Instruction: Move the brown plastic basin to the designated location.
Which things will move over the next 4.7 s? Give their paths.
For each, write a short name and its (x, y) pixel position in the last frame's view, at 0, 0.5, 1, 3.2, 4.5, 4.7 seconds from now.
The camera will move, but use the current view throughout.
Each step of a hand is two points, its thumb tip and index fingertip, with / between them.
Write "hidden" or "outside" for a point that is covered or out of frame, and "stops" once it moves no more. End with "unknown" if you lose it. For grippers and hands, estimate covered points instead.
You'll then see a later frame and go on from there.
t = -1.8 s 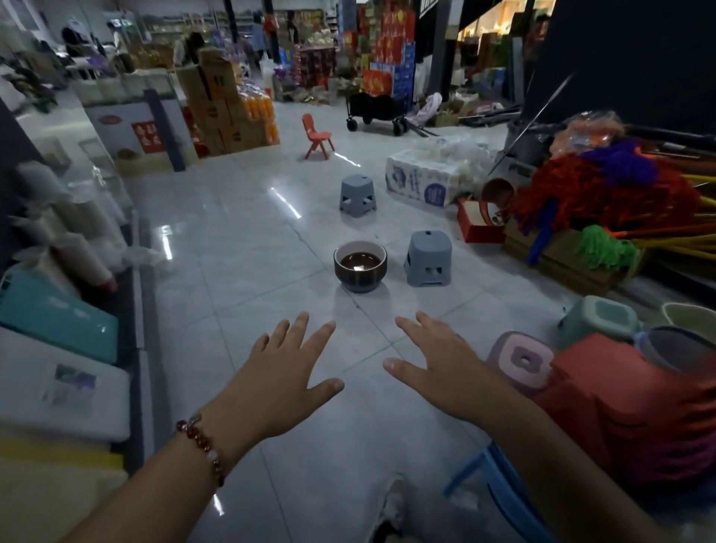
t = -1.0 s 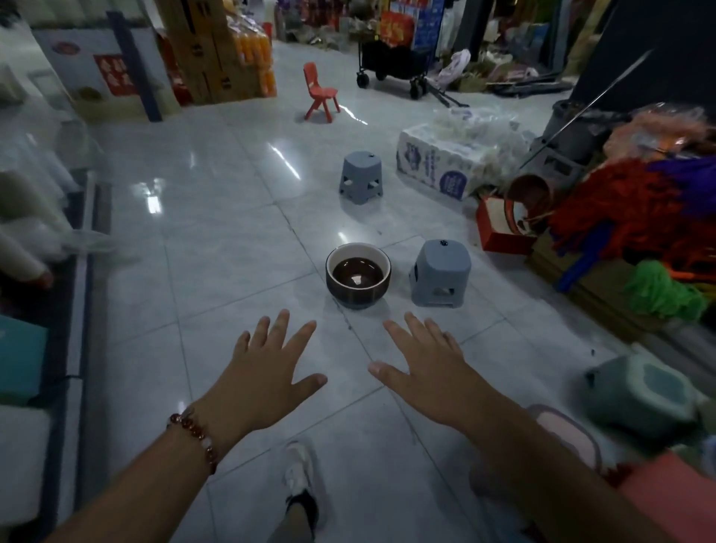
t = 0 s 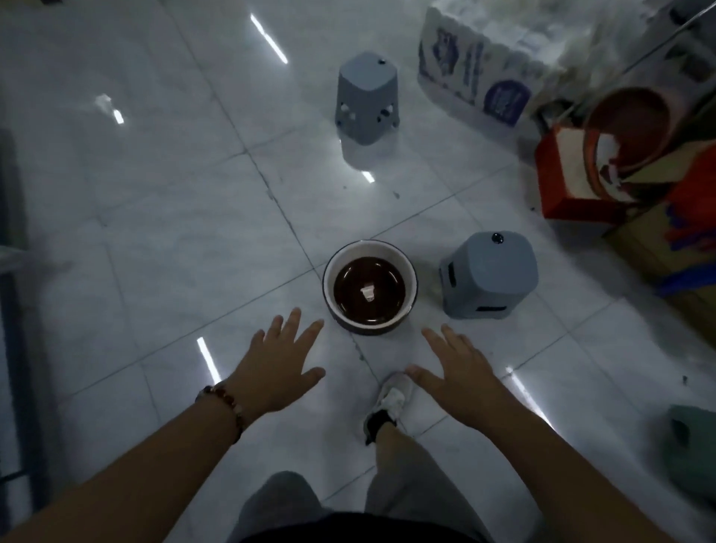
brown ribbed plastic basin: (369, 287) (369, 287) (371, 284) outside hidden hidden
left hand: (326, 364)/(319, 312) (336, 294)/(333, 275) (320, 279)/(336, 289) outside unknown
right hand: (409, 361)/(426, 322) (388, 294)/(401, 281) (402, 302)/(398, 304) outside unknown

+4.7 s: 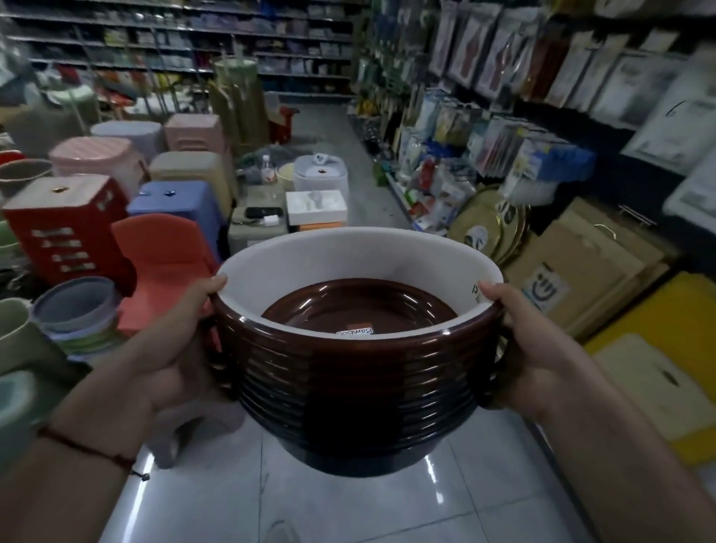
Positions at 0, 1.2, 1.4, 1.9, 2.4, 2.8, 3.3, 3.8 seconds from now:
brown ribbed plastic basin: (358, 341) (432, 211) (441, 201) (423, 180) (418, 158) (429, 152) (424, 133) (403, 122)
left hand: (235, 281)/(266, 323) (378, 172)/(378, 195) (388, 165)/(387, 190) (380, 154)/(386, 174) (382, 136)/(386, 152) (396, 131)/(397, 145) (392, 119)/(393, 135) (375, 113)/(376, 126)
right hand: (470, 284)/(458, 322) (496, 189)/(488, 214) (496, 177)/(489, 202) (467, 161)/(463, 177) (457, 141)/(457, 162) (460, 139)/(458, 160) (449, 119)/(446, 129) (425, 109)/(423, 116)

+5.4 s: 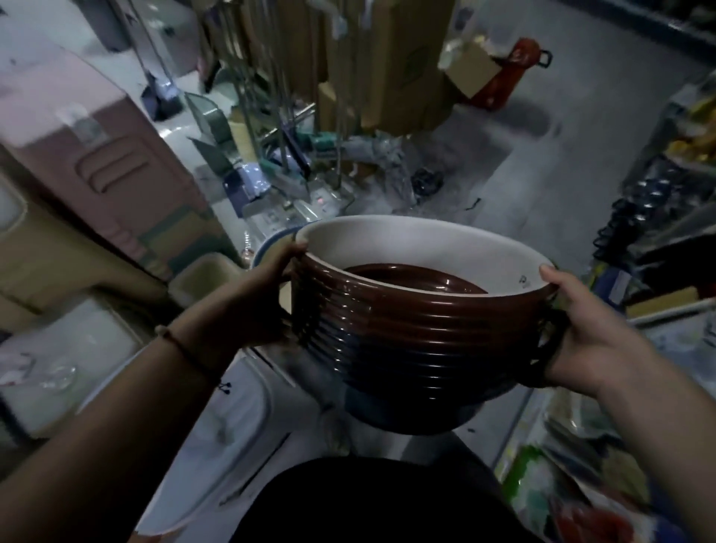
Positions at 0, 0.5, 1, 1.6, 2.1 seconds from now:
brown ribbed plastic basin: (420, 319) (339, 241) (297, 201) (305, 260) (297, 252)
right hand: (525, 267)/(500, 295) (395, 176)/(396, 205) (328, 160)/(329, 172) (345, 239)/(343, 237) (331, 233)/(340, 234)

